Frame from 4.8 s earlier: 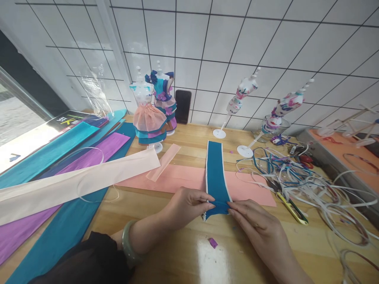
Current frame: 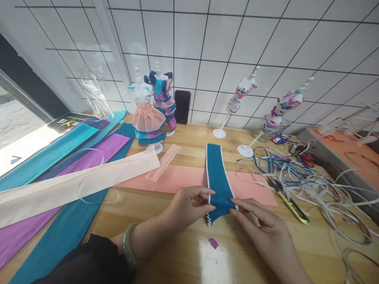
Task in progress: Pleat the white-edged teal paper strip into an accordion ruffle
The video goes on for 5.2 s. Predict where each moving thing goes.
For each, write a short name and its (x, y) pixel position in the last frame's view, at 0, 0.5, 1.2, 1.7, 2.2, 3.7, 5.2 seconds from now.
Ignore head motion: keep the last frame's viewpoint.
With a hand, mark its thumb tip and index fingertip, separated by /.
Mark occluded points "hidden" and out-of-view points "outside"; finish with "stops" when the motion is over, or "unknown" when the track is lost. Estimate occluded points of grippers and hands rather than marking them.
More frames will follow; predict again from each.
left hand: (215, 208)/(216, 195) (214, 205)/(216, 201) (213, 203)/(216, 202) (214, 203)/(214, 206) (217, 205)/(213, 206) (214, 203)/(216, 197) (214, 205)/(216, 195)
right hand: (235, 212)/(229, 203) (236, 214)/(227, 203) (235, 212)/(230, 209) (234, 211)/(229, 211) (233, 213)/(226, 210) (231, 212)/(230, 204) (230, 211)/(226, 204)

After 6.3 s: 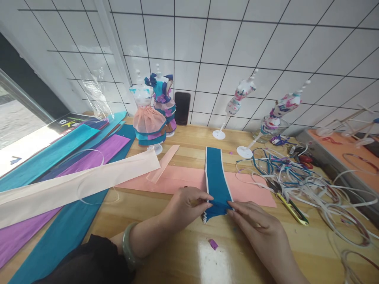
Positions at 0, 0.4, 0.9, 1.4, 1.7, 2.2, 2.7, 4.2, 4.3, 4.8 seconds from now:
left hand: (211, 204)/(215, 201) (210, 203)/(215, 202) (210, 203)/(214, 203) (212, 203)/(212, 202) (214, 204)/(211, 202) (216, 204)/(211, 203) (216, 206)/(210, 204) (217, 212)/(219, 194) (218, 214)/(219, 194) (214, 209)/(217, 198)

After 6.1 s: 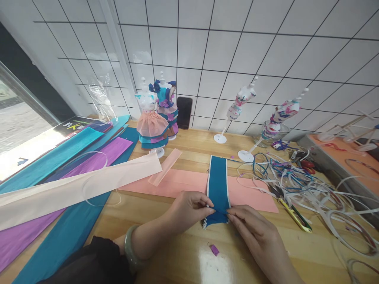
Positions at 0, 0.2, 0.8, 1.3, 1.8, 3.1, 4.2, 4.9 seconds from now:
left hand: (217, 211)/(214, 209) (218, 215)/(216, 206) (219, 215)/(217, 213) (217, 212)/(219, 207) (217, 212)/(215, 210) (219, 218)/(219, 198) (218, 216)/(219, 205) (218, 216)/(217, 212)
right hand: (233, 218)/(226, 216) (233, 219)/(224, 216) (229, 219)/(224, 213) (230, 217)/(229, 213) (230, 217)/(228, 215) (230, 218)/(229, 213) (229, 221)/(222, 209) (231, 220)/(219, 212)

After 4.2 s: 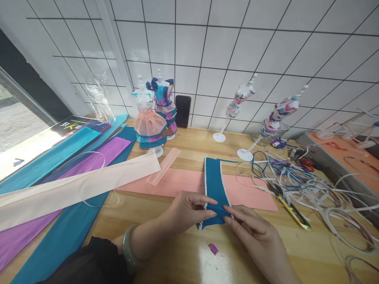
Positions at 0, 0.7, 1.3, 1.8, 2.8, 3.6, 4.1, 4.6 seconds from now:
left hand: (217, 215)/(218, 204) (217, 215)/(215, 211) (216, 213)/(214, 210) (215, 213)/(215, 210) (215, 211)/(215, 208) (218, 213)/(211, 210) (217, 212)/(214, 202) (217, 214)/(215, 188)
right hand: (228, 220)/(220, 208) (230, 219)/(218, 211) (231, 218)/(223, 214) (231, 218)/(225, 212) (228, 217)/(226, 211) (229, 219)/(229, 214) (229, 216)/(229, 210) (231, 217)/(231, 207)

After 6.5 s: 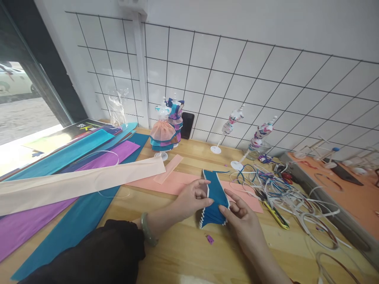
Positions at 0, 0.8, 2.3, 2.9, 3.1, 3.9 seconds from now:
right hand: (222, 205)/(224, 189) (225, 205)/(226, 190) (230, 206)/(223, 197) (228, 209)/(225, 194) (226, 209)/(221, 194) (222, 214)/(224, 190)

